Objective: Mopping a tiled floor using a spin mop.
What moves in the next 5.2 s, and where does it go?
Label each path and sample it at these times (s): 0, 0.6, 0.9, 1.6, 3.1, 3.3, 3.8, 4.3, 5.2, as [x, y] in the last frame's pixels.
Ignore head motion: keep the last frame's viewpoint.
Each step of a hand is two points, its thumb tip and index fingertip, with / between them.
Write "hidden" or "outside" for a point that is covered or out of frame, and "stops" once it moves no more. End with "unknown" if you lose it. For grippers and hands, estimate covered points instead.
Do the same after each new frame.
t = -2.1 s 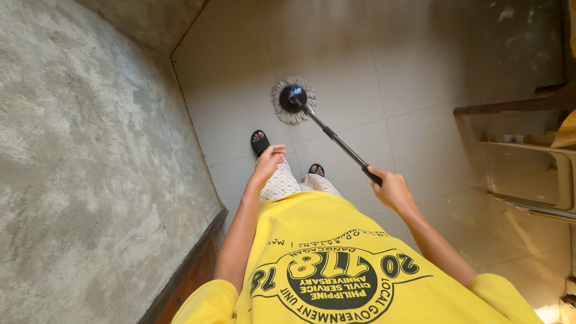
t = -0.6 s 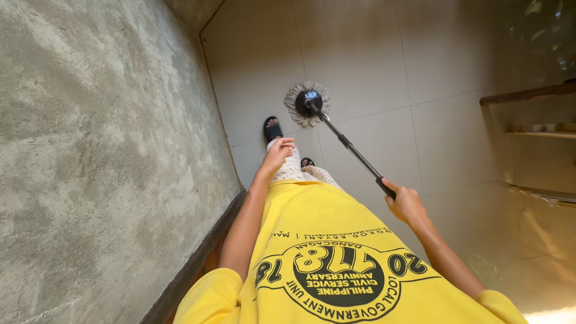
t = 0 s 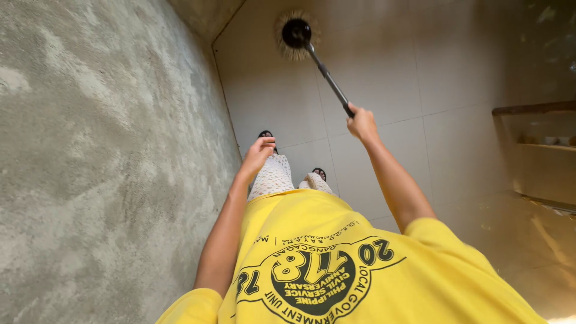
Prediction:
spin mop with black and silver handle: [316, 59] [351, 123] [359, 136] [304, 11] [340, 159] [321, 136] [262, 61] [314, 124] [306, 131]
left hand: [270, 149]/[273, 140] [289, 160]/[292, 152] [299, 161]/[303, 154] [238, 150]/[240, 142] [297, 188]/[299, 180] [291, 183]/[294, 175] [245, 173]/[247, 164] [271, 173]/[271, 164] [313, 225]/[307, 214]
right hand: [348, 119]/[350, 104] [404, 195]/[394, 174] [406, 205]/[404, 186] [322, 63]/[323, 60] [398, 216]/[394, 199] [370, 190]/[366, 174] [296, 109]/[297, 95] [383, 172]/[375, 153] [372, 151]/[361, 139]

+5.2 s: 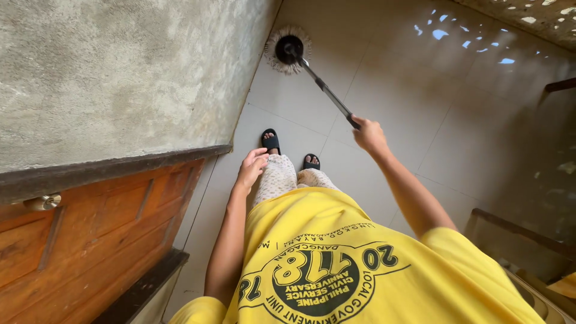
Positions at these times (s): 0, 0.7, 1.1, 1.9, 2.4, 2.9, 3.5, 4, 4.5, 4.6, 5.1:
spin mop with black and silver handle: [312, 75] [316, 87] [326, 93] [345, 121] [323, 120] [335, 148] [319, 172] [394, 238] [333, 193] [324, 183] [388, 224]
left hand: [263, 159]/[264, 150] [276, 150]/[279, 141] [288, 150]/[290, 142] [294, 156]/[297, 148] [293, 168]/[295, 160] [291, 179]/[293, 169] [307, 270]/[304, 257] [336, 284]/[334, 271] [348, 296]/[344, 284] [351, 303]/[346, 290] [377, 296]/[372, 283]
right hand: [356, 130]/[354, 116] [356, 140]/[354, 126] [372, 151]/[371, 136] [418, 166]/[406, 150] [390, 169]/[378, 153] [415, 183]/[401, 169] [379, 200]/[370, 187] [481, 288]/[470, 270] [382, 217]/[373, 204] [373, 208]/[364, 194] [465, 257]/[451, 241]

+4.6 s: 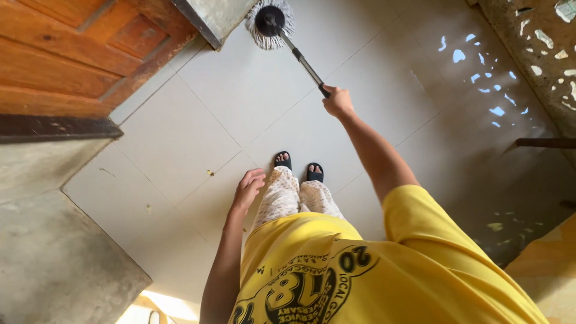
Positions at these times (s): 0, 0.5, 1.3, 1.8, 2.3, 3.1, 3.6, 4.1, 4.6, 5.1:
spin mop with black and silver handle: [292, 47] [334, 115] [289, 68] [342, 111] [413, 202] [393, 93] [301, 64] [287, 107] [296, 164] [233, 110]
left hand: [259, 179]/[261, 171] [288, 184]/[289, 175] [268, 191]/[268, 183] [291, 182]/[292, 172] [347, 169]/[350, 161] [303, 188]/[303, 178] [279, 206]/[278, 197] [281, 205]/[282, 196] [248, 204]/[251, 196] [215, 219]/[218, 209]
right hand: [327, 101]/[326, 85] [388, 175]/[383, 156] [325, 117]/[319, 101] [379, 175]/[376, 160] [430, 291]/[436, 275] [390, 160]/[398, 141] [322, 120]/[319, 101] [348, 154]/[335, 136] [352, 221]/[348, 204] [274, 155]/[276, 142]

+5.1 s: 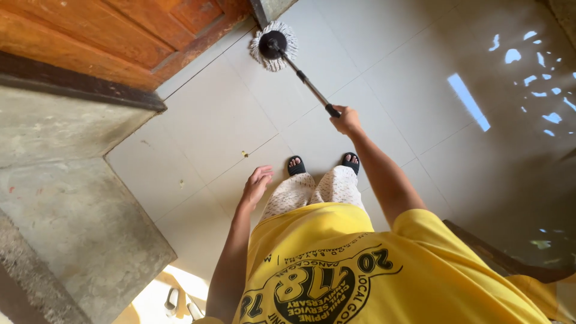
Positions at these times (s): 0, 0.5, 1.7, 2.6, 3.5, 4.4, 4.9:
spin mop with black and silver handle: [296, 69] [345, 129] [316, 103] [294, 149] [301, 175] [229, 118] [266, 143]
left hand: [268, 175]/[270, 168] [289, 161]/[293, 152] [274, 189]/[276, 181] [266, 227]/[269, 217] [258, 237]/[260, 225] [237, 251]/[239, 241] [249, 239]/[252, 229]
right hand: [332, 119]/[334, 107] [394, 201]/[395, 184] [348, 164]/[348, 149] [336, 195]/[335, 179] [358, 231]/[353, 212] [273, 150]/[272, 137] [316, 186]/[316, 172]

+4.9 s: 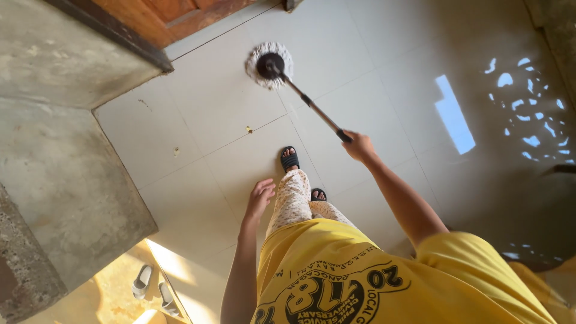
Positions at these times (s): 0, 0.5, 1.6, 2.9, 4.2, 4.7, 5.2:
spin mop with black and silver handle: [299, 93] [340, 154] [328, 44] [198, 68] [207, 65] [259, 117] [333, 211]
left hand: [269, 187]/[271, 180] [298, 192]/[300, 185] [344, 86]/[349, 96] [233, 100]/[239, 100] [212, 152]/[215, 150] [236, 213]/[238, 208] [256, 255]/[257, 249]
right hand: [343, 143]/[344, 130] [387, 216]/[386, 199] [342, 93]/[339, 99] [229, 101]/[230, 104] [254, 99]/[255, 90] [316, 152]/[311, 139] [397, 267]/[393, 248]

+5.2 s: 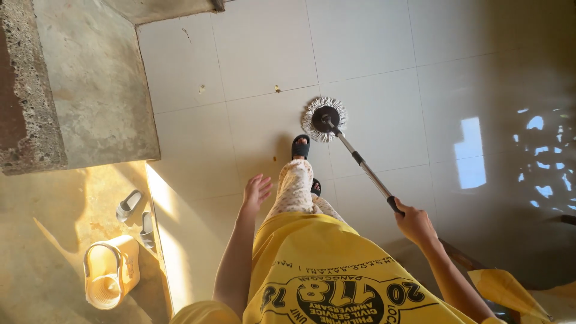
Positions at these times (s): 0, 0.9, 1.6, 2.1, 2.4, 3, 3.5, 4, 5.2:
spin mop with black and silver handle: [350, 148] [328, 79] [306, 159] [288, 128] [286, 192] [291, 205] [307, 147] [301, 251] [332, 204]
left hand: [260, 177]/[261, 175] [254, 197]/[256, 194] [226, 172]/[231, 168] [182, 189]/[188, 186] [207, 195]/[213, 192] [212, 200]/[218, 197] [196, 194]/[202, 191] [232, 207]/[237, 204] [237, 180]/[242, 178]
right hand: [398, 213]/[398, 198] [350, 134]/[350, 122] [318, 228]/[322, 212] [291, 189]/[297, 175] [286, 268]/[293, 252] [286, 276]/[295, 262] [298, 203]/[307, 192] outside/[297, 318] [304, 266]/[315, 257]

